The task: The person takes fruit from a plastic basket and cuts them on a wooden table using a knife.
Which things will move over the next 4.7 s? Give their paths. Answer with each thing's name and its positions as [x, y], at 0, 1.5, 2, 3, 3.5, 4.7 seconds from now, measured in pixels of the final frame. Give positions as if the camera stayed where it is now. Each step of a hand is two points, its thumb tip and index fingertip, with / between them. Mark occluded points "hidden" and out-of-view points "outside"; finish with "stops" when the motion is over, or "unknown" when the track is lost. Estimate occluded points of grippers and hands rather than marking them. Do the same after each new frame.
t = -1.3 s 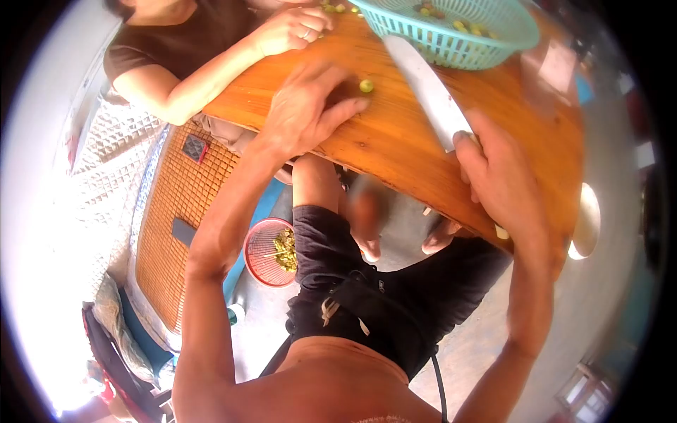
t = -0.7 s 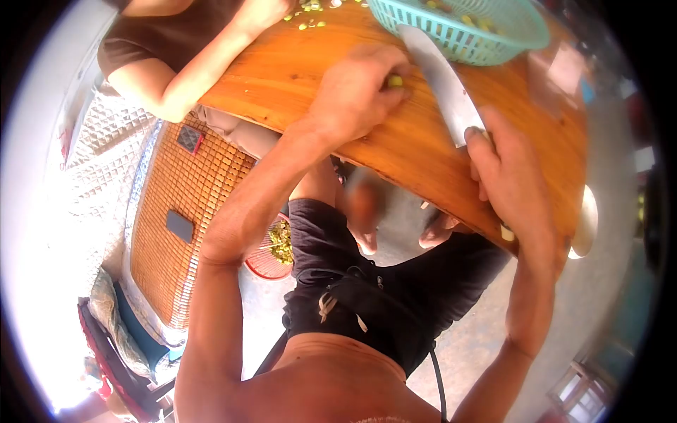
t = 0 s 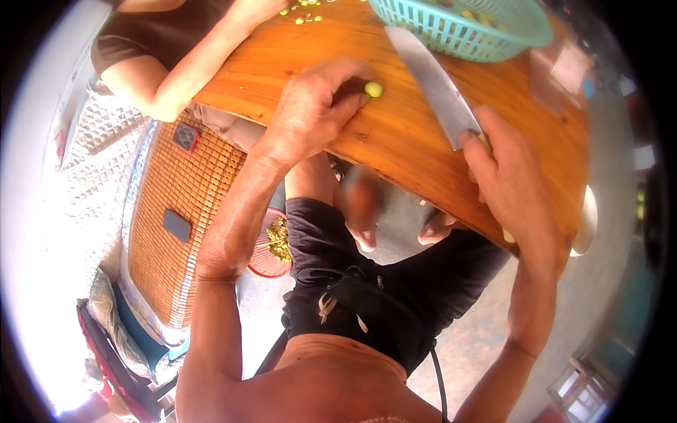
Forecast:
large kitchen knife: [442, 97] [429, 104] [421, 98] [412, 89] [423, 97] [570, 169]
small green fruit: [373, 90] [398, 90] [397, 89] [397, 91] [396, 89] hidden
left hand: [362, 95]/[369, 77] [389, 93]/[385, 80] [388, 93]/[385, 80] [388, 91]/[386, 81] [390, 92]/[387, 83] outside
right hand: [471, 136]/[476, 136] [455, 144]/[462, 139] [445, 132]/[457, 128] [444, 123]/[455, 124] [456, 138]/[463, 139] [563, 221]/[557, 195]

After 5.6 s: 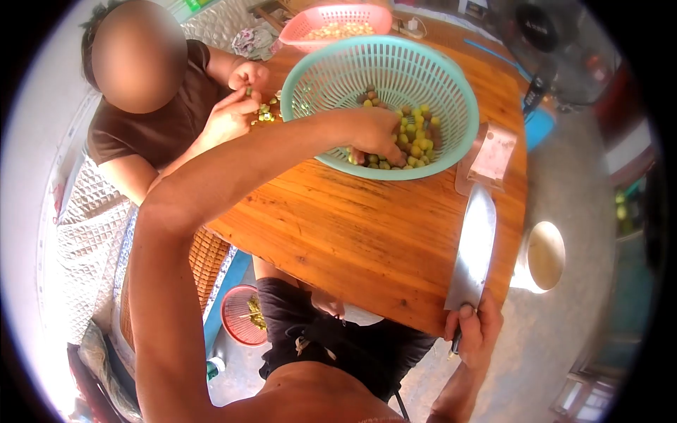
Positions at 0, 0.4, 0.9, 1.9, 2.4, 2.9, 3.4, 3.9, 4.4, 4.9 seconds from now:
large kitchen knife: [473, 259] [472, 256] [472, 256] [472, 258] [470, 258] [470, 258] [469, 258] [469, 258] [470, 257] [413, 269]
left hand: [401, 165]/[390, 140] [402, 105]/[393, 117] [403, 78]/[396, 102] [414, 122]/[415, 110] [419, 124]/[417, 115] [419, 89]/[412, 94] [413, 82]/[403, 88] [392, 95]/[394, 93] [402, 45]/[397, 42] [316, 220]/[316, 206]
right hand: [467, 303]/[458, 305] [469, 301]/[458, 296] [466, 302]/[458, 300] [467, 302]/[459, 306] [464, 303]/[460, 310] [465, 303]/[459, 309] [464, 305]/[460, 309] [464, 303]/[462, 313] [465, 304]/[460, 315] [432, 311]/[428, 309]

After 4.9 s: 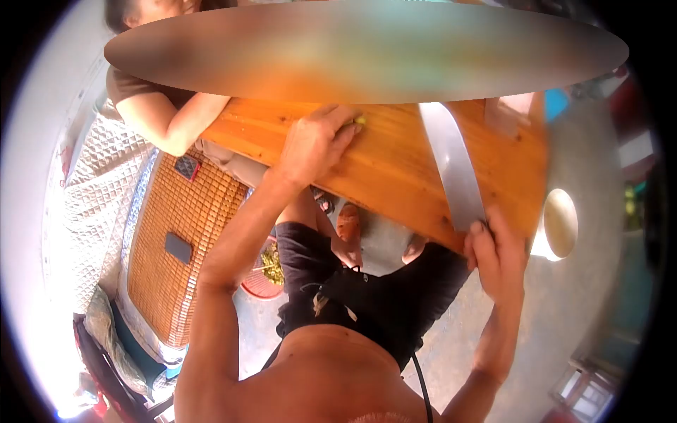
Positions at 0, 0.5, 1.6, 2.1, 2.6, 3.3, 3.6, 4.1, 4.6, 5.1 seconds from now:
large kitchen knife: [457, 180] [388, 139] [385, 142] [381, 139] [377, 137] [372, 129] [371, 127] [391, 143] [421, 151] [419, 151]
small green fruit: [360, 122] [360, 135] [364, 136] [363, 135] [360, 136] [362, 138] [364, 138] [360, 129] [338, 72] [325, 86]
small green fruit: hidden [345, 133] [349, 135] [347, 134] [350, 136] [350, 136] [349, 136] [343, 128] [323, 72] [353, 114]
left hand: [357, 131]/[357, 118] [355, 139]/[354, 128] [354, 139]/[356, 129] [358, 137]/[357, 131] [356, 137]/[357, 132] [359, 138]/[357, 132] [357, 138]/[358, 131] [354, 131]/[351, 122] [339, 76]/[328, 71] [367, 121]/[357, 106]
right hand: [478, 224]/[472, 225] [412, 159]/[412, 153] [411, 167]/[413, 163] [406, 168]/[412, 165] [400, 165]/[408, 160] [397, 154]/[405, 154] [394, 152]/[402, 152] [416, 173]/[424, 171] [449, 184]/[447, 180] [445, 183]/[441, 177]

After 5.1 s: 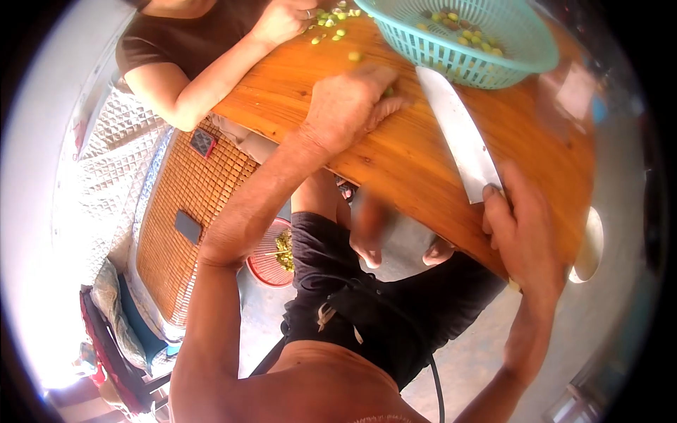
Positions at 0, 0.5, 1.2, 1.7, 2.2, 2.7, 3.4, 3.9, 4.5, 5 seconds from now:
large kitchen knife: [465, 144] [459, 143] [421, 124] [414, 123] [410, 121] [400, 111] [384, 95] [377, 86] [448, 125] [446, 126]
small green fruit: [387, 92] [383, 96] [376, 101] [375, 99] [375, 99] [373, 100] [373, 100] [372, 101] [367, 58] [368, 41]
small green fruit: hidden hidden hidden [352, 97] [353, 97] [351, 97] [354, 97] [352, 96] [348, 58] [347, 60]
left hand: [404, 101]/[392, 83] [371, 103]/[376, 90] [372, 105]/[369, 94] [369, 104]/[367, 93] [372, 102]/[367, 91] [369, 101]/[368, 94] [368, 101]/[367, 94] [368, 101]/[367, 94] [364, 60]/[357, 53] [358, 66]/[358, 52]
right hand: [494, 188]/[489, 180] [491, 186]/[488, 182] [455, 157]/[459, 152] [446, 158]/[454, 155] [441, 154]/[448, 152] [431, 147]/[438, 143] [411, 131]/[421, 127] [403, 120]/[412, 115] [473, 175]/[474, 181] [473, 168]/[467, 168]

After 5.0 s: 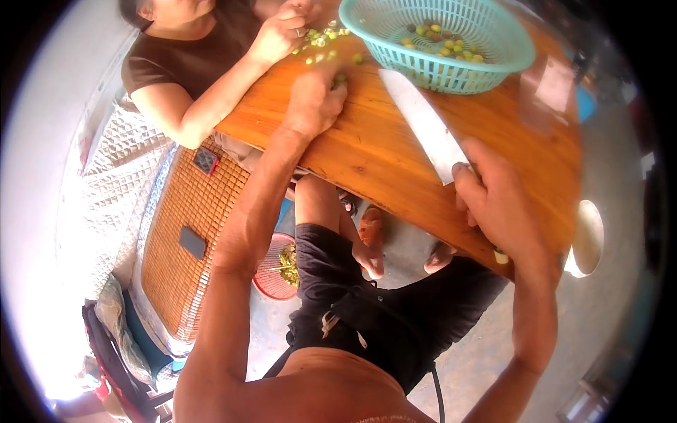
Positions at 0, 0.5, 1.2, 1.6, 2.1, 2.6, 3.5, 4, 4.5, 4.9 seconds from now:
large kitchen knife: [432, 132] [433, 130] [413, 133] [399, 130] [384, 115] [378, 108] [425, 129] stops
small green fruit: [340, 78] [363, 99] [373, 114] [371, 115] [371, 115] [371, 116] [365, 71] [362, 50] stops
small green fruit: hidden hidden hidden hidden hidden hidden hidden [355, 115] [346, 138] [346, 138]
left hand: [350, 83]/[349, 70] [373, 105]/[363, 90] [369, 120]/[366, 108] [367, 117]/[364, 108] [369, 118]/[365, 107] [370, 118]/[367, 108] [365, 52]/[351, 52] [367, 80]/[359, 78] [346, 106]/[338, 101] [324, 91]/[317, 89]
right hand: [458, 169]/[454, 170] [462, 168]/[456, 166] [445, 161]/[451, 158] [431, 156]/[436, 152] [408, 141]/[420, 140] [402, 134]/[413, 135] [456, 163]/[463, 166] [458, 164]/[462, 165] [455, 158]/[456, 159] [458, 161]/[464, 162]

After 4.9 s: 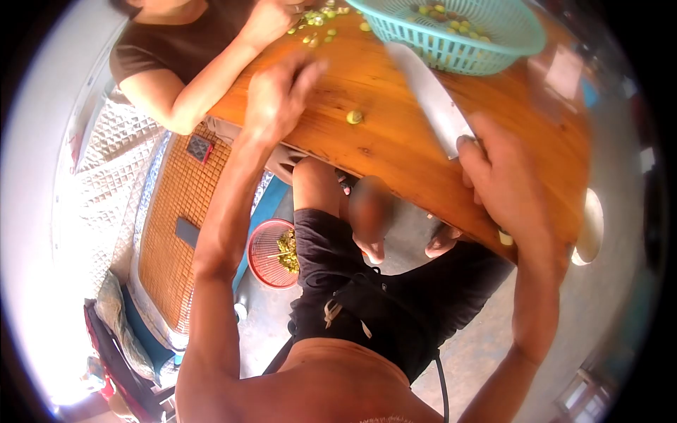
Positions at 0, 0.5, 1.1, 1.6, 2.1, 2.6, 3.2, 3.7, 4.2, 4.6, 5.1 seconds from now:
large kitchen knife: [438, 106] [426, 109] [408, 116] [408, 114] [402, 111] [399, 108] [388, 97] [437, 111] [444, 114] [446, 110] [440, 113]
small green fruit: [354, 117] [362, 110] [367, 109] [376, 102] [373, 101] [376, 101] [377, 102] [367, 74] [365, 33] stops
left hand: [324, 69]/[316, 67] [358, 119]/[352, 106] [357, 115]/[359, 100] [375, 107]/[367, 94] [371, 106]/[365, 97] [370, 107]/[364, 96] [373, 109]/[367, 97] [370, 77]/[357, 71] [360, 48]/[346, 42] [374, 72]/[364, 63] [371, 105]/[371, 89]
right hand: [469, 142]/[474, 145] [457, 141]/[459, 142] [440, 142]/[449, 147] [440, 146]/[449, 146] [432, 144]/[441, 141] [431, 140]/[441, 136] [417, 128]/[429, 128] [468, 147]/[474, 150] [476, 153]/[480, 156] [477, 146]/[473, 146] [472, 148]/[473, 149]

